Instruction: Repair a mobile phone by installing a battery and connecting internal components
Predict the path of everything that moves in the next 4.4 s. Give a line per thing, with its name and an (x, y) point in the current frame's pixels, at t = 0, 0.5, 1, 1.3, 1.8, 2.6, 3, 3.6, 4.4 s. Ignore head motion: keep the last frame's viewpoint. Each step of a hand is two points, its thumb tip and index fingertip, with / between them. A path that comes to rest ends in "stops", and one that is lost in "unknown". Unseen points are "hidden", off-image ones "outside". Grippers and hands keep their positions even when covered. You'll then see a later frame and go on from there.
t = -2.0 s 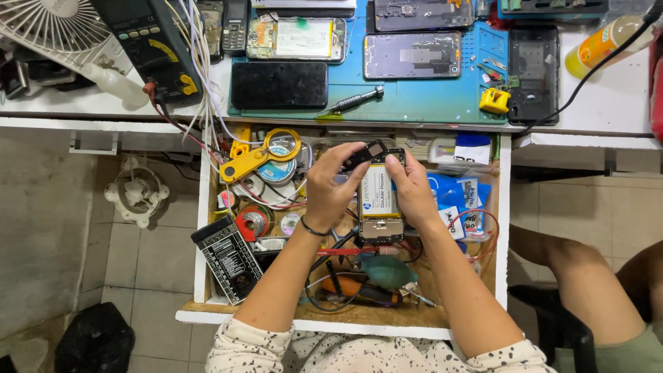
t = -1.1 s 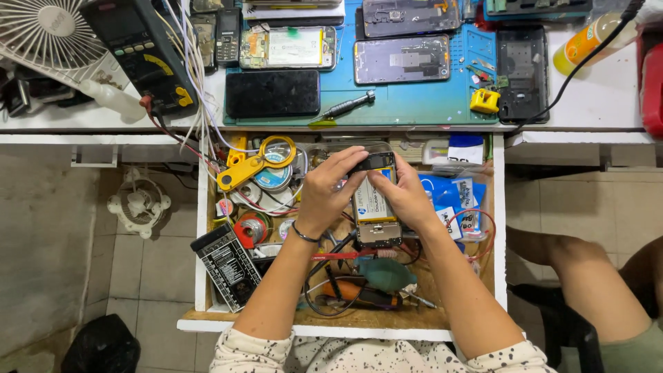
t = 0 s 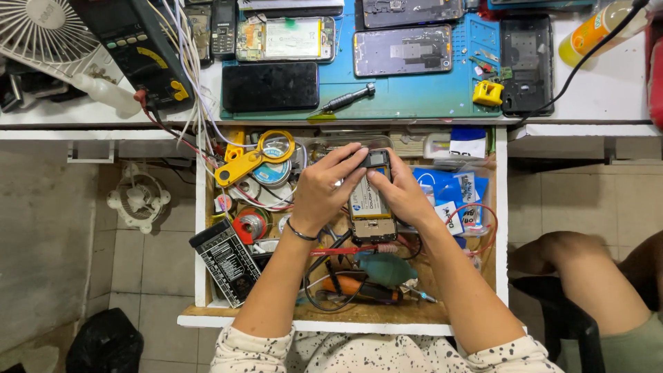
left hand: (364, 169)/(368, 152) (363, 167)/(368, 152) (361, 168)/(367, 159) (363, 170)/(367, 159) (358, 168)/(354, 135) (359, 172)/(359, 147) (360, 171)/(356, 151) (359, 168)/(360, 151) (360, 172)/(360, 156)
right hand: (368, 173)/(364, 163) (368, 172)/(363, 166) (367, 166)/(360, 169) (374, 164)/(368, 173) (369, 164)/(362, 173) (378, 160)/(366, 167) (373, 169)/(375, 160) (371, 165)/(371, 155) (378, 161)/(368, 157)

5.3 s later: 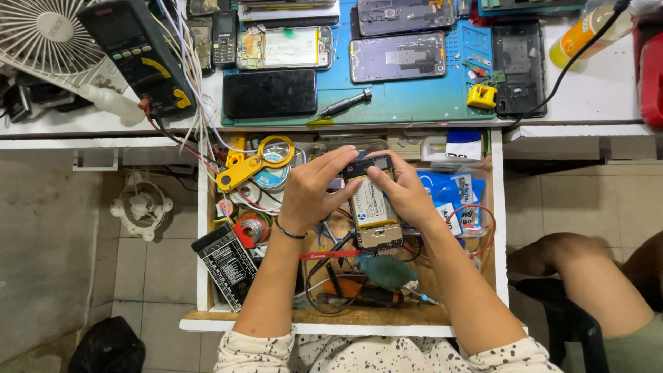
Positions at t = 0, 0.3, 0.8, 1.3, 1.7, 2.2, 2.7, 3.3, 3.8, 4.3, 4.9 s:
left hand: (361, 178)/(359, 154) (359, 172)/(362, 159) (360, 172)/(365, 167) (370, 178)/(373, 165) (355, 166)/(361, 158) (355, 164)/(359, 162) (358, 176)/(362, 162) (357, 171)/(362, 158) (352, 164)/(353, 157) (353, 166)/(353, 158) (358, 174)/(356, 161)
right hand: (366, 170)/(361, 160) (363, 178)/(358, 161) (374, 167)/(361, 164) (381, 161)/(367, 166) (383, 164)/(370, 168) (384, 164)/(372, 166) (399, 164)/(381, 165) (387, 165)/(373, 166) (373, 170)/(362, 173) (368, 168)/(361, 176) (363, 173)/(361, 184)

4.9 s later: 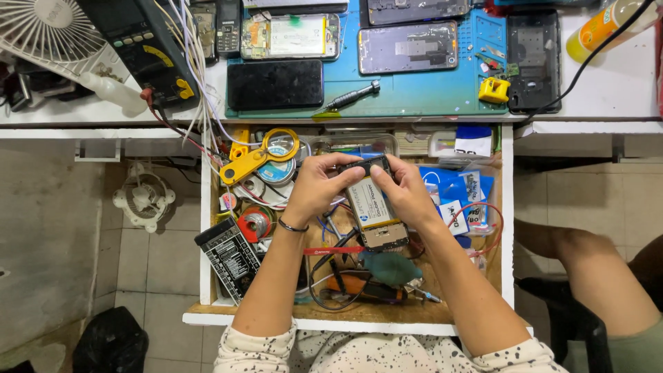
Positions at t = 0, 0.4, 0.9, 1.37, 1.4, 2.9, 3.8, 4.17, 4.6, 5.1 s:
open phone with white battery: (373, 204) (380, 202) (378, 201) (376, 201) (376, 201) (373, 203) (375, 203) (381, 199) (380, 199) (379, 191)
small black phone speaker cover: (363, 167) (371, 165) (373, 163) (374, 163) (373, 164) (363, 168) (369, 164) (375, 160) (374, 160) (381, 162)
left hand: (364, 170)/(363, 157) (362, 165)/(365, 157) (358, 160)/(359, 153) (358, 161)/(360, 154) (357, 160)/(360, 154) (365, 177)/(363, 163) (354, 164)/(357, 156) (359, 160)/(360, 150) (356, 156)/(359, 153) (359, 168)/(365, 146)
right hand: (370, 169)/(368, 180) (371, 169)/(369, 178) (371, 168)/(371, 171) (367, 165)/(370, 170) (367, 164)/(370, 170) (366, 172)/(364, 178) (377, 163)/(369, 175) (380, 159)/(373, 168) (381, 159)/(373, 168) (389, 160)/(381, 172)

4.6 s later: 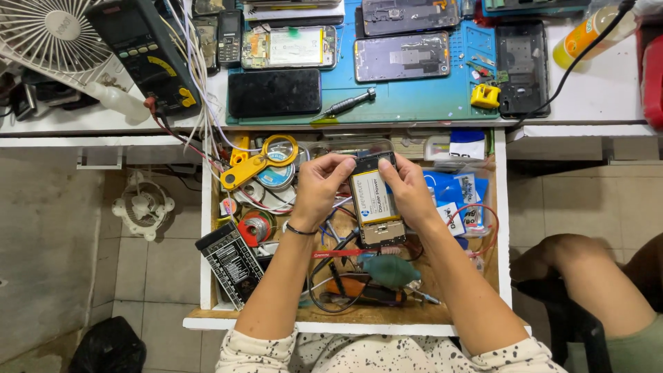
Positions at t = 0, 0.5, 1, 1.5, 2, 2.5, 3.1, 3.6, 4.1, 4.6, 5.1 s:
open phone with white battery: (377, 200) (376, 191) (371, 193) (368, 200) (399, 169) (397, 162) (397, 163) (393, 163) (397, 165) (398, 165) (388, 170)
small black phone speaker cover: (371, 162) (377, 162) (372, 172) (357, 171) (414, 128) (408, 121) (403, 124) (399, 125) (402, 127) (403, 126) (391, 130)
black and silver precision screwdriver: (345, 104) (345, 104) (345, 104) (345, 104) (345, 104) (345, 104) (350, 101) (355, 35) (350, 55) (346, 79) (342, 151)
left hand: (353, 158)/(356, 155) (356, 168)/(361, 148) (364, 172)/(365, 161) (364, 168)/(364, 165) (378, 188)/(377, 163) (352, 148)/(364, 135) (342, 104)/(346, 95) (361, 36)/outside (352, 57)/(343, 34) (348, 81)/(325, 57) (337, 153)/(314, 128)
right hand: (377, 160)/(370, 169) (385, 161)/(378, 172) (377, 175)/(375, 187) (366, 174)/(367, 191) (428, 132)/(415, 140) (403, 156)/(394, 137) (401, 156)/(391, 136) (397, 155)/(384, 147) (399, 159)/(386, 145) (399, 160)/(386, 145) (391, 155)/(379, 151)

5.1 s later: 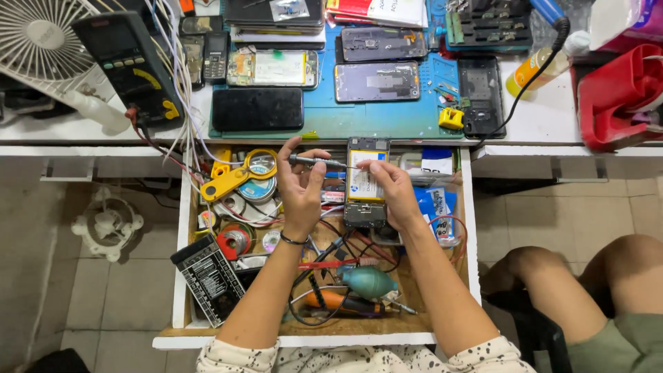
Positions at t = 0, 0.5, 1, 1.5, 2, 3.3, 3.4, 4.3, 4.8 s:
open phone with white battery: (367, 181) (364, 183) (366, 183) (367, 183) (366, 183) (366, 183) (368, 180) (362, 160) (365, 158)
small black phone speaker cover: (369, 144) (364, 146) (367, 145) (368, 145) (368, 144) (367, 144) (369, 142) (363, 125) (368, 123)
black and silver precision screwdriver: (323, 163) (327, 164) (328, 165) (337, 180) (338, 179) (337, 179) (333, 176) (306, 163) (302, 159)
left hand: (319, 163)/(297, 140) (324, 166)/(304, 140) (325, 169)/(306, 147) (346, 183)/(333, 165) (345, 183)/(334, 167) (346, 182)/(332, 166) (334, 179)/(317, 160) (304, 166)/(283, 149) (300, 163)/(278, 147)
right hand: (369, 168)/(358, 164) (372, 165)/(361, 171) (369, 166)/(364, 177) (373, 164)/(369, 177) (372, 166)/(369, 177) (377, 163)/(361, 170) (379, 167)/(368, 168) (366, 166)/(366, 149) (394, 173)/(375, 139)

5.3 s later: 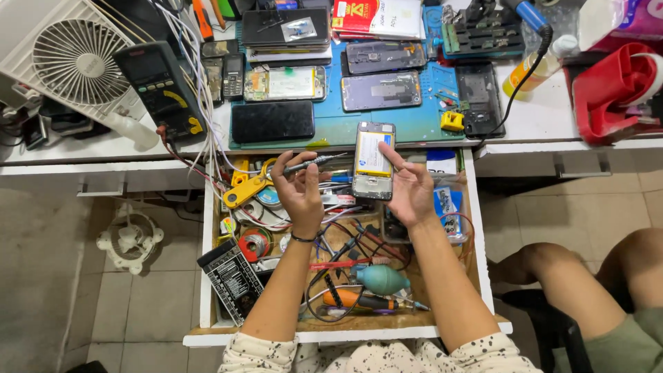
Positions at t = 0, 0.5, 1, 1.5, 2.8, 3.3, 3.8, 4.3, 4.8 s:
black and silver precision screwdriver: (313, 163) (316, 162) (316, 163) (315, 161) (314, 162) (312, 161) (356, 120) stops
left hand: (309, 166)/(288, 152) (313, 165)/(291, 153) (310, 166)/(288, 153) (311, 165)/(288, 153) (311, 166)/(289, 154) (308, 167)/(285, 154) (353, 125)/(345, 100) stops

